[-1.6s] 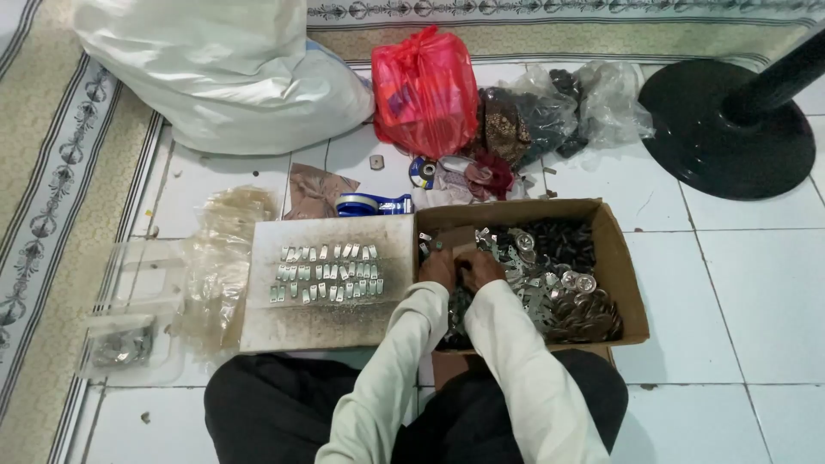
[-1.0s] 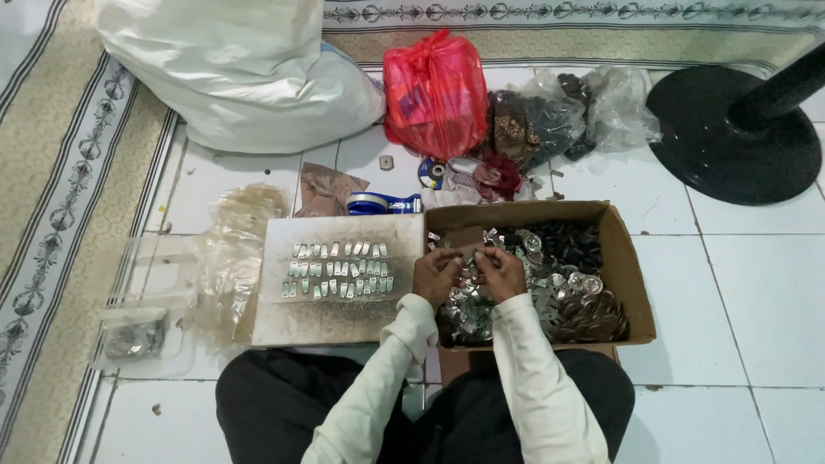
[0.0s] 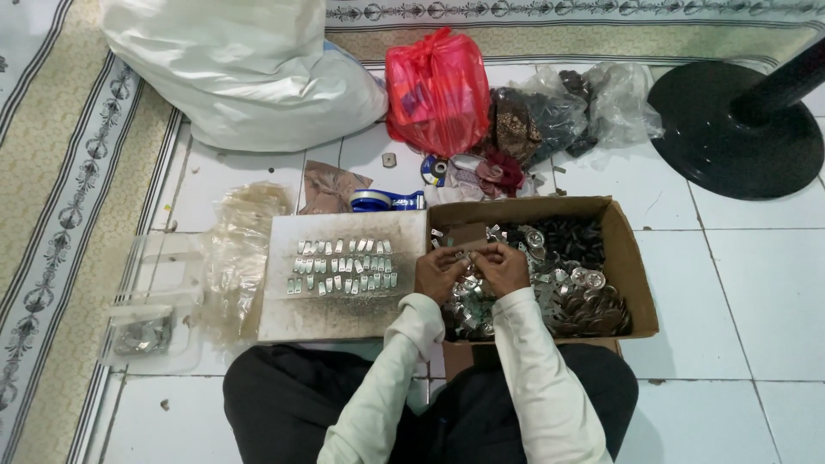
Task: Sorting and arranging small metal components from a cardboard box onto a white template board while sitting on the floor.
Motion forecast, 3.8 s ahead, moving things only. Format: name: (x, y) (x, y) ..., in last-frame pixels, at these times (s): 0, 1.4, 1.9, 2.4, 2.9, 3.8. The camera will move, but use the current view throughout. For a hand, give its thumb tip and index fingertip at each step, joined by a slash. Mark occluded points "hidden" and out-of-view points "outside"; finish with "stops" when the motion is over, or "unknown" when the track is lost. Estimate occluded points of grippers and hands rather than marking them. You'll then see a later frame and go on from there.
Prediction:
small silver metal clips: (467, 259) (465, 261) (427, 275) (325, 307) (305, 298) (310, 304)
left hand: (467, 259)/(460, 247) (462, 257)/(464, 251) (424, 276)/(425, 271) (313, 315)/(313, 302) (287, 299)/(290, 293) (287, 311)/(293, 305)
right hand: (472, 254)/(476, 252) (468, 255)/(473, 248) (431, 273)/(435, 272) (327, 310)/(333, 306) (294, 302)/(302, 297) (308, 302)/(314, 297)

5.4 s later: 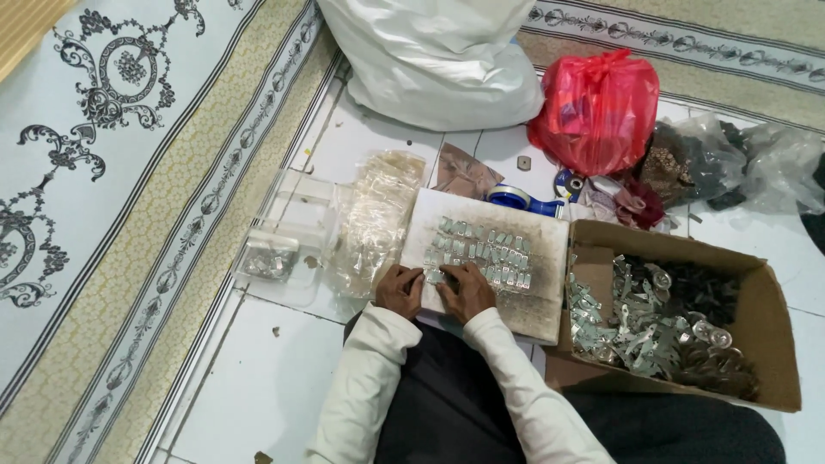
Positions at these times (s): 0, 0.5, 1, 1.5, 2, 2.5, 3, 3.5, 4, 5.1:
left hand: (424, 274)/(422, 270) (423, 273)/(422, 270) (534, 296)/(539, 289) (572, 274)/(582, 261) (580, 266)/(590, 253) (588, 265)/(597, 255) (586, 265)/(595, 255) (621, 270)/(610, 265) (620, 270)/(618, 268) (610, 270)/(603, 262)
right hand: (440, 289)/(440, 270) (444, 287)/(448, 266) (599, 291)/(599, 280) (589, 280)/(584, 273) (585, 284)/(586, 284) (589, 288)/(589, 292) (602, 279)/(606, 289) (624, 283)/(621, 282) (631, 280)/(626, 278) (641, 279)/(641, 267)

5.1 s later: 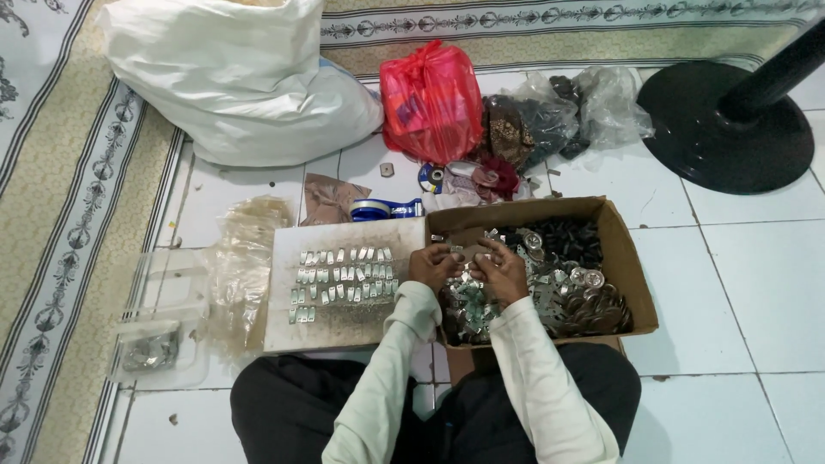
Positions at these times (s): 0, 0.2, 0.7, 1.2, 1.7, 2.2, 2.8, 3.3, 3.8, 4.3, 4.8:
small silver metal clips: (464, 255) (464, 254) (463, 254) (462, 256) (453, 254) (398, 292) (350, 311) (341, 306) stops
left hand: (456, 253)/(453, 246) (458, 253)/(452, 248) (462, 257)/(457, 250) (461, 257)/(456, 248) (452, 253)/(447, 244) (384, 299)/(376, 290) (324, 316)/(321, 312) (322, 315)/(317, 312) (307, 313)/(309, 315) (309, 315)/(309, 311) (320, 320)/(314, 310)
right hand: (476, 255)/(478, 243) (471, 255)/(476, 251) (465, 262)/(475, 249) (471, 262)/(472, 244) (456, 263)/(458, 256) (388, 302)/(392, 289) (337, 314)/(342, 311) (327, 314)/(330, 310) (332, 320)/(338, 313) (335, 313)/(341, 310) (332, 313)/(340, 312)

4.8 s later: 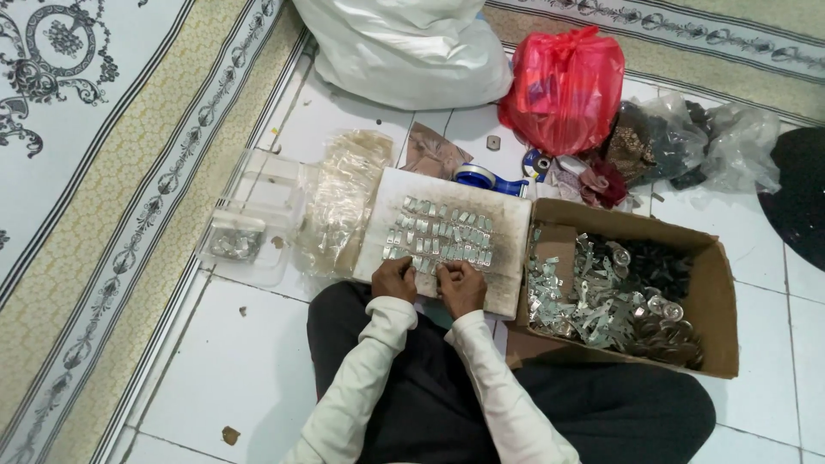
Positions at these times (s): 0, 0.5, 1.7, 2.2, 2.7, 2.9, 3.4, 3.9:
small silver metal clips: hidden hidden hidden hidden hidden (560, 250) (575, 244) (576, 242)
left hand: (414, 269)/(411, 258) (420, 276)/(415, 261) (550, 263)/(555, 260) (546, 245)/(540, 246) (561, 237)/(563, 221) (561, 232)/(559, 219) (575, 240)/(577, 233) (569, 235)/(573, 230)
right hand: (440, 267)/(444, 268) (434, 276)/(438, 260) (550, 256)/(555, 242) (547, 259)/(550, 245) (564, 248)/(559, 244) (564, 247)/(564, 245) (580, 239)/(578, 238) (591, 237)/(586, 240)

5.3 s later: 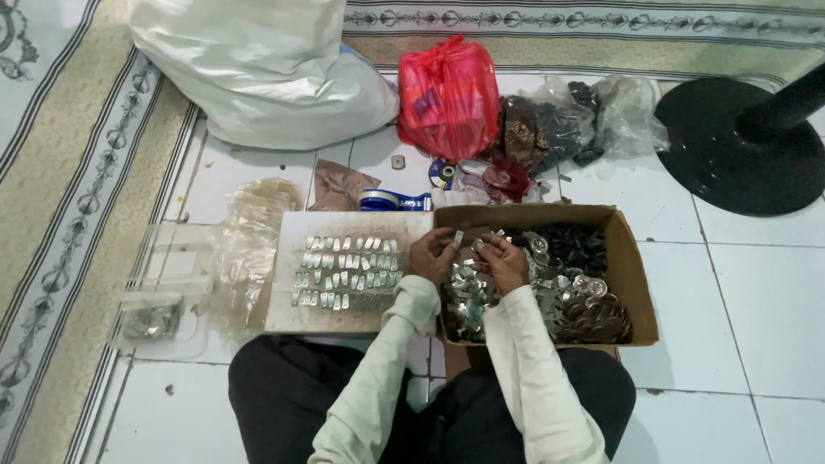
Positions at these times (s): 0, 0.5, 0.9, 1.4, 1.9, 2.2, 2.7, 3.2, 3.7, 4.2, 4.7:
small silver metal clips: (465, 241) (366, 301) (349, 296) (353, 299) (351, 299) (350, 297) (357, 300) (364, 294) stops
left hand: (457, 243)/(454, 231) (357, 305)/(358, 300) (344, 306)/(345, 301) (347, 308)/(347, 305) (346, 308)/(347, 306) (345, 309)/(346, 305) (366, 312)/(362, 307) (376, 301)/(373, 296) (371, 308)/(373, 303) (368, 306)/(371, 301) (451, 293)/(449, 294)
right hand: (477, 245)/(481, 238) (378, 298)/(379, 293) (360, 292)/(357, 287) (365, 295)/(364, 288) (361, 304)/(364, 289) (358, 303)/(361, 288) (367, 306)/(366, 299) (376, 296)/(375, 286) (380, 304)/(376, 288) (374, 303)/(374, 290) (468, 257)/(467, 250)

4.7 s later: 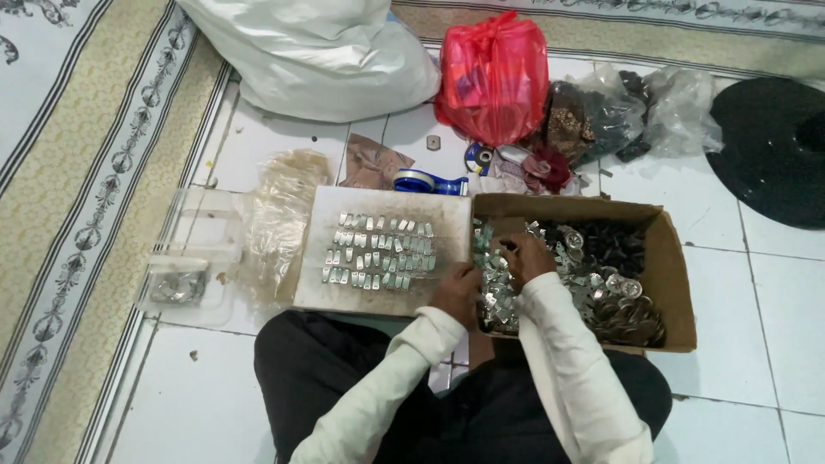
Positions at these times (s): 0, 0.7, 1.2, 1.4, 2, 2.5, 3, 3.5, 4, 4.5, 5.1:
small silver metal clips: hidden hidden (505, 238) (508, 239) (515, 240) (513, 238) (503, 234) (505, 234) (507, 235) (440, 275) (413, 285)
left hand: (483, 283)/(481, 284) (493, 254)/(496, 239) (510, 246)/(507, 233) (509, 246)/(507, 234) (503, 242)/(505, 233) (499, 234)/(501, 225) (500, 227)/(493, 218) (503, 228)/(494, 218) (509, 233)/(504, 225) (429, 292)/(424, 285) (405, 286)/(402, 285)
right hand: (501, 248)/(500, 240) (501, 255)/(498, 248) (515, 237)/(514, 232) (517, 238)/(514, 234) (524, 239)/(526, 233) (524, 235)/(526, 230) (503, 235)/(510, 235) (503, 238)/(509, 233) (515, 232)/(516, 229) (453, 265)/(457, 257) (416, 280)/(416, 275)

